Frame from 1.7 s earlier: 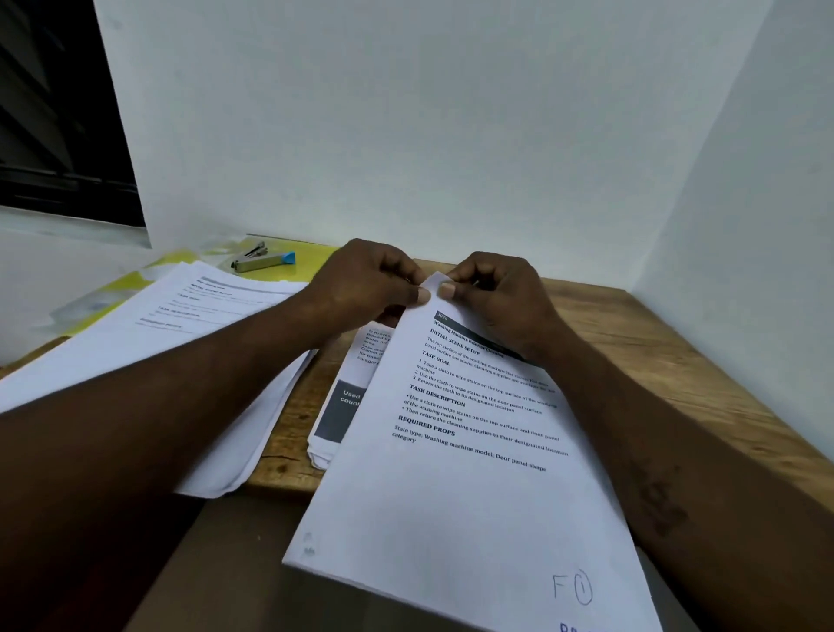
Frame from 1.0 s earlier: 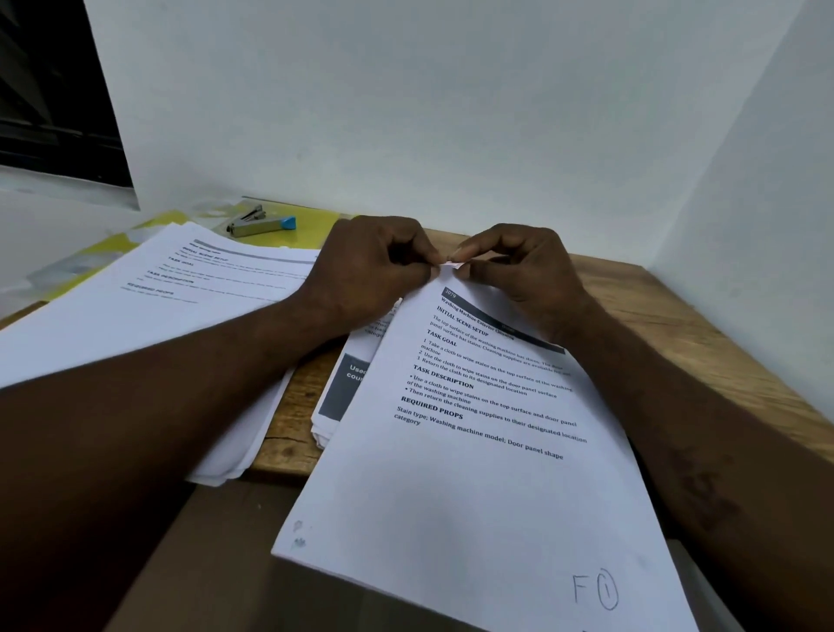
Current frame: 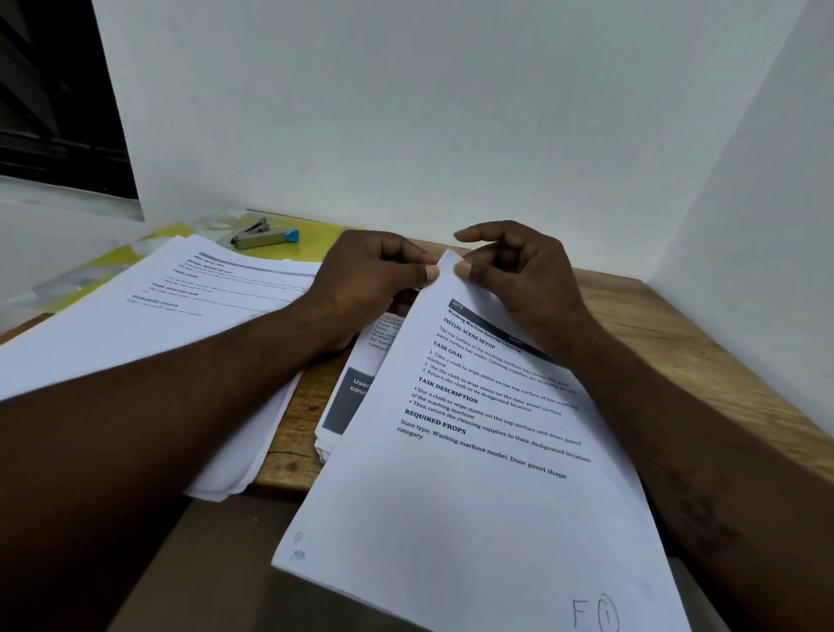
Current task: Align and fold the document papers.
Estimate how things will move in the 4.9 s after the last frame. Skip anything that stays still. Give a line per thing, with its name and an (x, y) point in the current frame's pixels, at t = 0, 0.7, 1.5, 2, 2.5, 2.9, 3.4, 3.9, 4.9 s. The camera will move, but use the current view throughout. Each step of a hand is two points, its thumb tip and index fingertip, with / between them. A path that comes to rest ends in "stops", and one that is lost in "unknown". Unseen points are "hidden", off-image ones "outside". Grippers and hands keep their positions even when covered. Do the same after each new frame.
left hand: (430, 276)/(430, 271) (429, 273)/(431, 269) (428, 271)/(418, 265) (431, 272)/(421, 267) (433, 270)/(421, 268) (433, 274)/(421, 267) (434, 272)/(423, 267) (434, 262)/(425, 266) (426, 254)/(430, 263)
right hand: (463, 268)/(463, 247) (457, 268)/(455, 255) (478, 282)/(483, 279) (460, 271)/(456, 248) (456, 263)/(452, 235) (450, 256)/(443, 238) (443, 255)/(439, 232) (447, 252)/(447, 247) (448, 252)/(446, 239)

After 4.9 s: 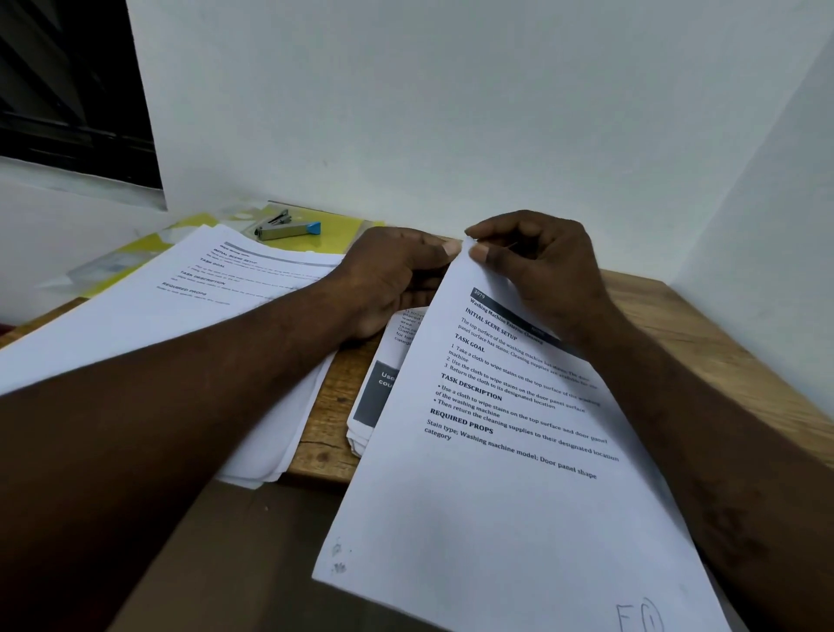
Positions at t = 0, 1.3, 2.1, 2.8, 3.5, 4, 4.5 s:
left hand: (454, 250)/(456, 258) (464, 262)/(460, 255) (461, 263)/(460, 255) (459, 255)/(463, 252) (466, 267)/(458, 264) stops
right hand: (476, 248)/(474, 235) (482, 256)/(482, 248) (482, 255)/(482, 246) (480, 260)/(487, 250) (479, 248)/(486, 245) (475, 249)/(478, 246) (473, 250)/(477, 247)

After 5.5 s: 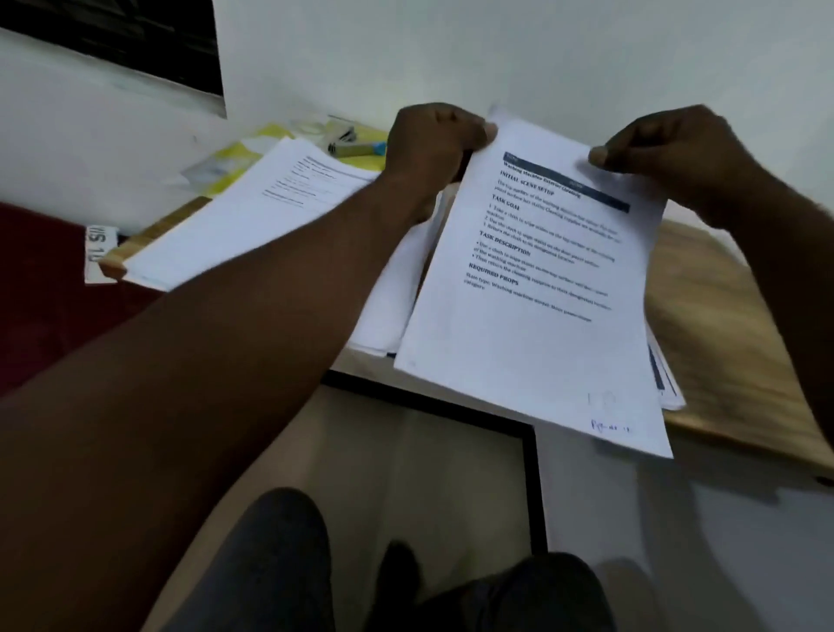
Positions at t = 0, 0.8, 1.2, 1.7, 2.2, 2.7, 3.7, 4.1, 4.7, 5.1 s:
printed white document sheets marked F1: (537, 267) (523, 283) (512, 288) (508, 285) (507, 285) (509, 288) (515, 291) (526, 292) (482, 301) (485, 305)
left hand: (489, 147)/(479, 144) (491, 149)/(482, 145) (486, 155)/(480, 150) (480, 159)/(477, 155) (479, 160)/(474, 157) (481, 157)/(473, 152) (480, 158)/(475, 153) (488, 150)/(480, 147) (427, 173)/(418, 172) (437, 177)/(427, 177)
right hand: (592, 152)/(603, 163) (638, 200)/(633, 201) (636, 219)/(638, 212) (638, 216)/(650, 189) (638, 214)/(644, 192) (652, 204)/(655, 183) (646, 207)/(646, 189) (647, 202)/(651, 189) (587, 204)/(582, 204) (570, 238)/(563, 235)

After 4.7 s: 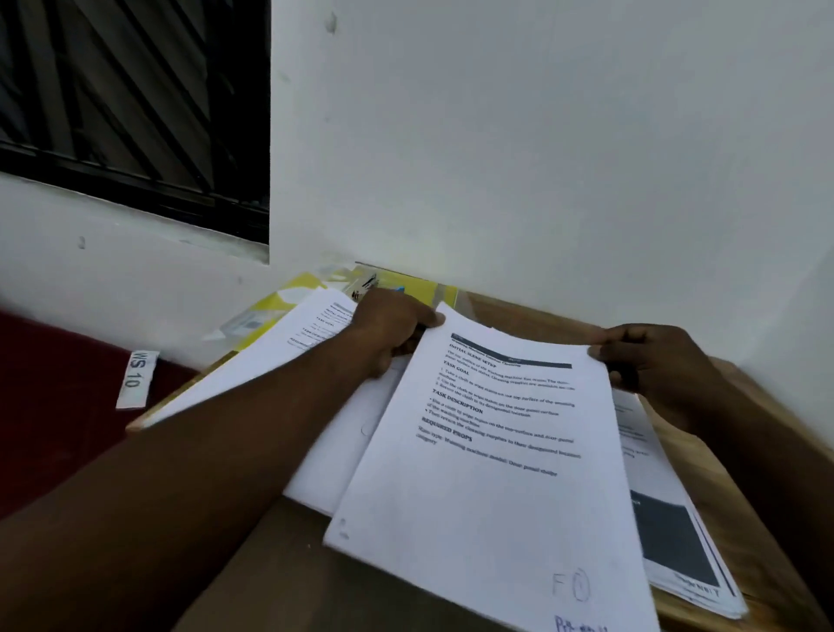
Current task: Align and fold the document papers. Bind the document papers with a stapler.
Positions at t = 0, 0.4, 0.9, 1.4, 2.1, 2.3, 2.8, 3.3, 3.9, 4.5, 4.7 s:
small silver and blue stapler: (370, 287) (370, 287) (370, 287) (390, 280) (476, 302) (458, 293) (457, 294) (479, 293) (518, 289) (512, 292) (511, 292)
right hand: (597, 352)/(591, 352) (584, 382)/(577, 379) (412, 297)/(410, 286) (415, 273)/(417, 270) (473, 286)/(477, 290) (450, 301)/(462, 304) (460, 309)/(478, 304) (485, 288)/(494, 301) (508, 285)/(508, 289) (498, 288)/(504, 292) (497, 300)/(501, 295)

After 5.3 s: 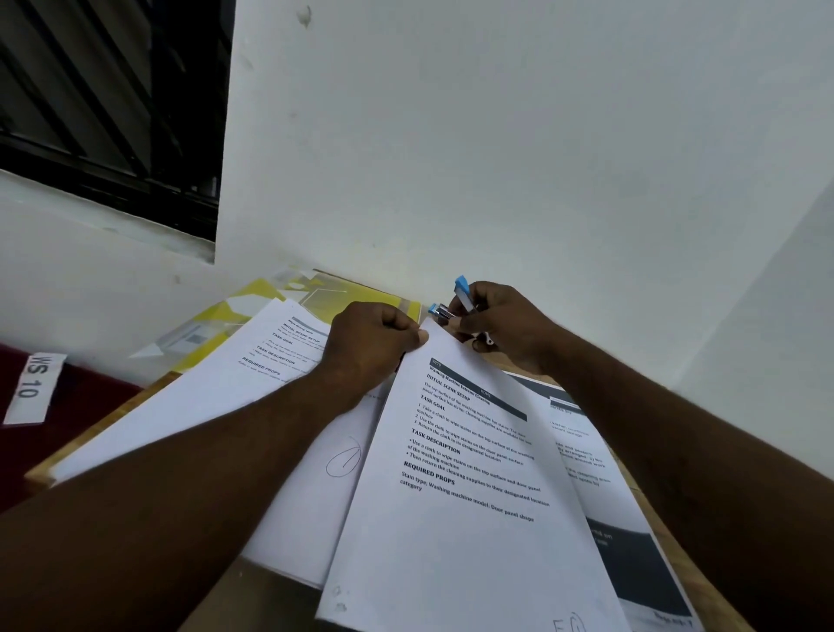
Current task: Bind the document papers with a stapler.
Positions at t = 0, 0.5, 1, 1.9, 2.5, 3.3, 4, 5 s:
printed white document sheets marked F1: (470, 476) (470, 476) (471, 477) (470, 479) (468, 474) (465, 472) (465, 472) (491, 476)
small silver and blue stapler: (463, 313) (478, 310) (448, 327) (442, 324) (441, 323) (441, 322) (438, 320) (431, 325)
left hand: (424, 335)/(418, 337) (424, 337)/(419, 337) (426, 337)/(420, 337) (419, 336)/(420, 335) (426, 336)/(422, 336) (429, 332)/(423, 331) (428, 331)/(420, 334) (424, 351)/(430, 325)
right hand: (456, 330)/(456, 314) (477, 322)/(471, 311) (440, 336)/(453, 335) (423, 347)/(419, 316) (428, 336)/(428, 327) (430, 332)/(426, 317) (425, 325)/(425, 318) (426, 328)/(432, 324)

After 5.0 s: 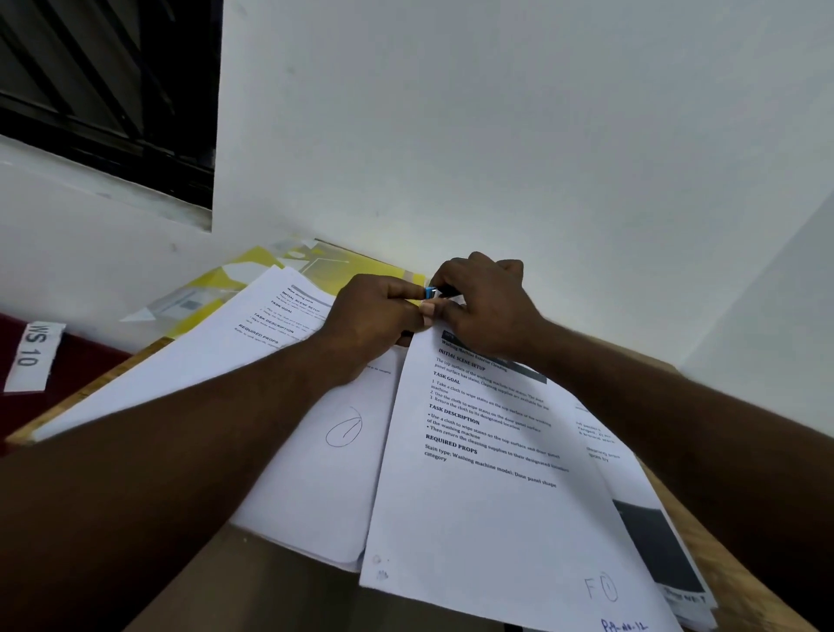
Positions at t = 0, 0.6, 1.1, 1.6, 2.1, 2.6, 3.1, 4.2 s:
small silver and blue stapler: (437, 295) (429, 300) (446, 306) (456, 309) (454, 309) (447, 311) (447, 315) (444, 307)
left hand: (429, 321)/(435, 294) (425, 330)/(432, 310) (432, 333)/(439, 313) (428, 329)/(431, 295) (426, 329)/(431, 303) (425, 332)/(431, 320) (423, 331)/(431, 307) (424, 314)/(429, 311)
right hand: (431, 297)/(437, 294) (420, 295)/(431, 296) (428, 306)/(445, 310) (449, 329)/(452, 290) (450, 321)/(459, 296) (461, 314)/(459, 296) (450, 319)/(455, 294) (449, 321)/(453, 299)

